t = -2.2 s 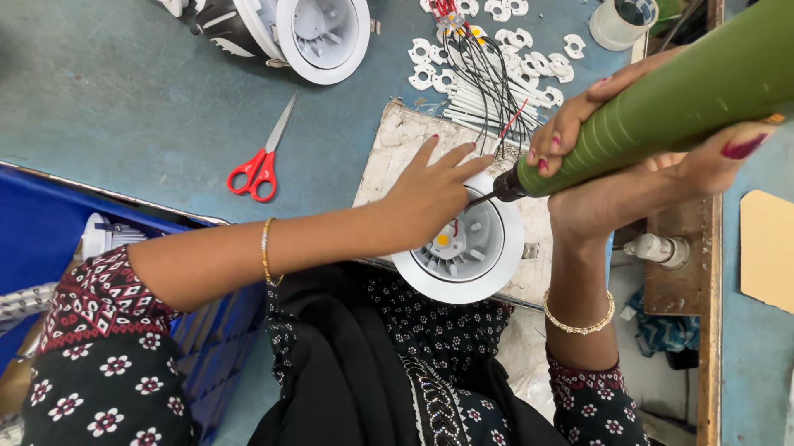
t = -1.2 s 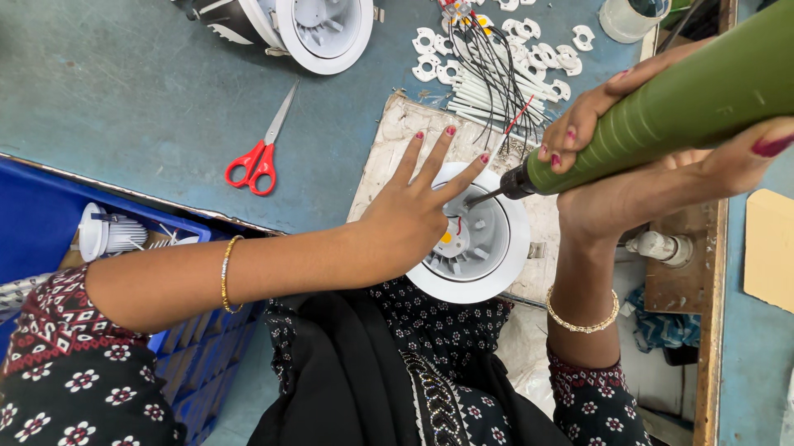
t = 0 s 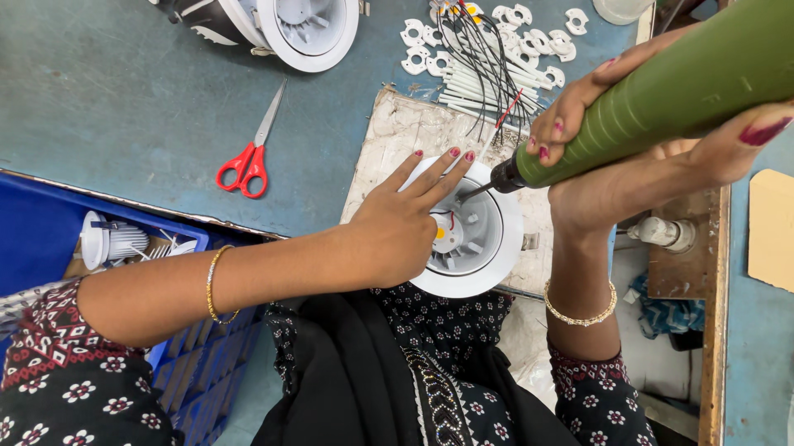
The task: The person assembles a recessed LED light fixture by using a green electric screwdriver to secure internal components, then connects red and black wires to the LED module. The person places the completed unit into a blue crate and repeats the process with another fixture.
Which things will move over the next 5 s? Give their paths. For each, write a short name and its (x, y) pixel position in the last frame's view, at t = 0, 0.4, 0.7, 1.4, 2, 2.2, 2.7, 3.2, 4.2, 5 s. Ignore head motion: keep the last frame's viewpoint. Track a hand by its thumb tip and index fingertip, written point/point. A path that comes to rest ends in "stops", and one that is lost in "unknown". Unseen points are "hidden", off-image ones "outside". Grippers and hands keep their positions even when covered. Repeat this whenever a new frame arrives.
green electric screwdriver: (651, 105) (651, 109) (651, 108) (644, 84) (666, 92) (669, 90) (666, 93) (663, 122) (680, 138) (709, 131)
white recessed light fixture with LED: (458, 228) (457, 230) (458, 229) (474, 230) (486, 236) (486, 235) (486, 238) (490, 249) (490, 238) (508, 243)
left hand: (412, 250)/(408, 235) (414, 249)/(407, 236) (417, 243)/(410, 230) (439, 237)/(431, 232) (453, 239)/(451, 234) (456, 237)/(459, 229) (450, 244)/(445, 238) (450, 260)/(447, 257) (452, 237)/(457, 175) (470, 248)/(476, 179)
right hand: (730, 173)/(603, 97) (742, 182)/(604, 102) (735, 182)/(604, 104) (768, 172)/(567, 109) outside/(630, 107) outside/(626, 96) outside/(635, 87) (764, 126)/(612, 99) outside/(645, 136) outside/(702, 117)

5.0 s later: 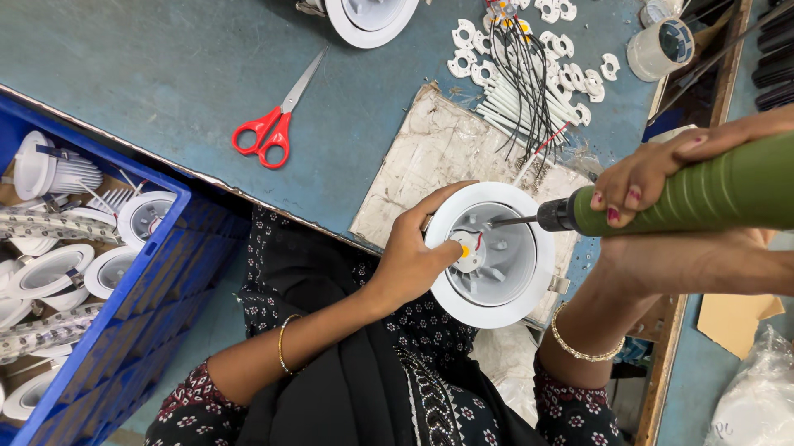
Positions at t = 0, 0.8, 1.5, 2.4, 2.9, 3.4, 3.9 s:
green electric screwdriver: (682, 195) (675, 201) (678, 200) (689, 205) (681, 251) (690, 239) (714, 157)
white recessed light fixture with LED: (490, 254) (492, 259) (491, 250) (497, 253) (503, 271) (507, 270) (506, 235)
left hand: (454, 251)/(473, 187) (455, 254)/(473, 191) (455, 246)/(471, 183) (463, 246)/(480, 186) (463, 269)/(486, 204) (469, 267)/(489, 201) (471, 227)/(486, 172)
right hand: outside/(680, 181) outside/(661, 171) outside/(675, 170) outside/(679, 217) (747, 189)/(678, 217) (778, 242)/(692, 240) outside/(696, 155)

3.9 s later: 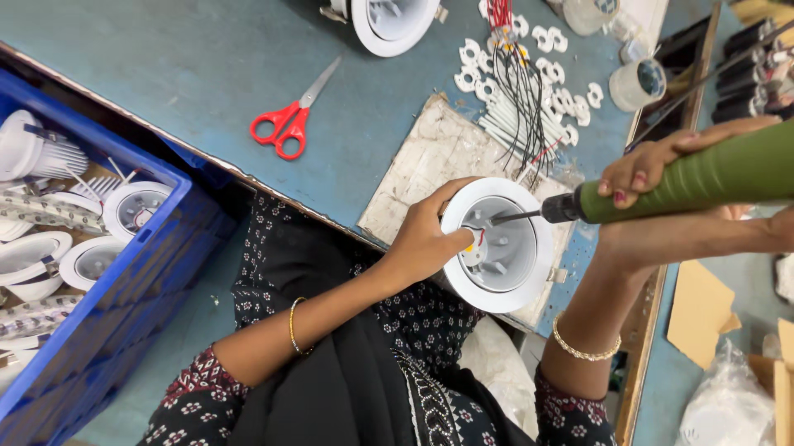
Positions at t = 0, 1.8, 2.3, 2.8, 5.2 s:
green electric screwdriver: (682, 181) outside stops
white recessed light fixture with LED: (496, 244) (473, 219) (274, 85) (342, 182) outside
left hand: (464, 235)/(480, 184) (428, 211)/(435, 184) (243, 116)/(239, 83) (297, 170)/(309, 139) outside

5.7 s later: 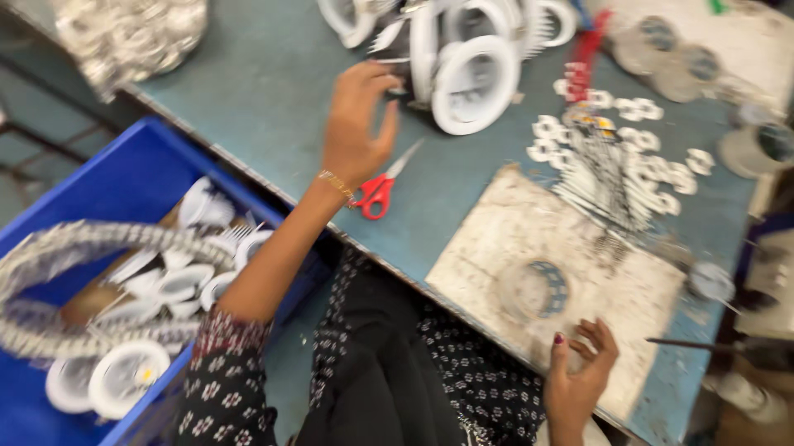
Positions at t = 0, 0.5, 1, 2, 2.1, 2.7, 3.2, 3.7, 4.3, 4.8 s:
empty white recessed light fixture: (475, 84) (457, 85) (536, 281) (556, 266) (548, 266) (541, 273) (538, 298) (532, 293) (546, 291) (550, 291)
left hand: (385, 105)/(387, 84) (443, 47)/(449, 36) (496, 233)/(507, 214) (502, 235)/(502, 224) (504, 236)/(505, 223) (505, 242)/(510, 222) (514, 262)/(517, 247) (570, 110)/(552, 94) (577, 100)/(569, 87) (598, 26)/(590, 28)
right hand: (559, 335)/(599, 318) (540, 328)/(553, 318) (522, 331)/(535, 326) (509, 326)/(539, 314) (498, 320)/(533, 299) (488, 305)/(508, 287) (485, 336)/(503, 314) (544, 309)/(559, 293) (541, 302)/(561, 285) (542, 300)/(559, 280)

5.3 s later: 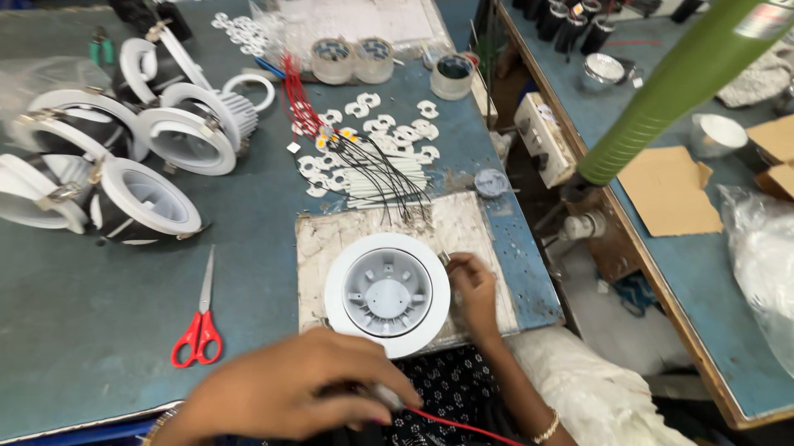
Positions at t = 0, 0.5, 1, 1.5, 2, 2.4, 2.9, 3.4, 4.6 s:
LED chip with red and black wires: (391, 399) (514, 417) (492, 336) (489, 332) (489, 331) (487, 328) (483, 312) stops
small paste applicator stick: hidden hidden hidden hidden (515, 189) (524, 200) (536, 215) (505, 301) (482, 308)
left hand: (379, 406)/(406, 387) (499, 422)/(500, 416) (486, 342)/(486, 338) (484, 339)/(485, 336) (486, 337)/(487, 335) (480, 328)/(482, 333) (474, 317)/(479, 325) (474, 323)/(481, 325) (455, 316)/(478, 316)
right hand: (455, 269)/(450, 263) (519, 205)/(525, 189) (522, 185)/(514, 178) (520, 175)/(515, 176) (528, 187)/(524, 185) (529, 192)/(524, 195) (562, 214)/(552, 216) (535, 307)/(525, 304) (504, 337)/(506, 329)

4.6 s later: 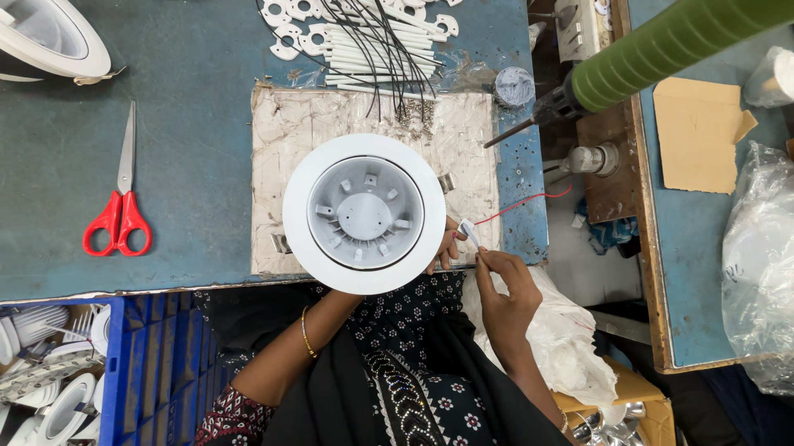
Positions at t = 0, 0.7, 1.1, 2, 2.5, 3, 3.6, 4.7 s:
small paste applicator stick: (473, 237) (473, 237) (476, 237) (554, 139) (536, 103) (531, 101) (526, 109) (535, 107)
left hand: (435, 233)/(458, 235) (434, 228)/(457, 233) (430, 230)/(455, 236) (436, 229)/(453, 232) (455, 229)/(461, 237) (446, 223)/(457, 236) (455, 231)/(458, 241) (448, 222)/(458, 233)
right hand: (479, 259)/(484, 253) (477, 256)/(483, 249) (482, 256)/(486, 250) (568, 158)/(566, 150) (550, 106)/(552, 104) (549, 102)/(547, 99) (536, 113)/(536, 109) (552, 111)/(547, 111)

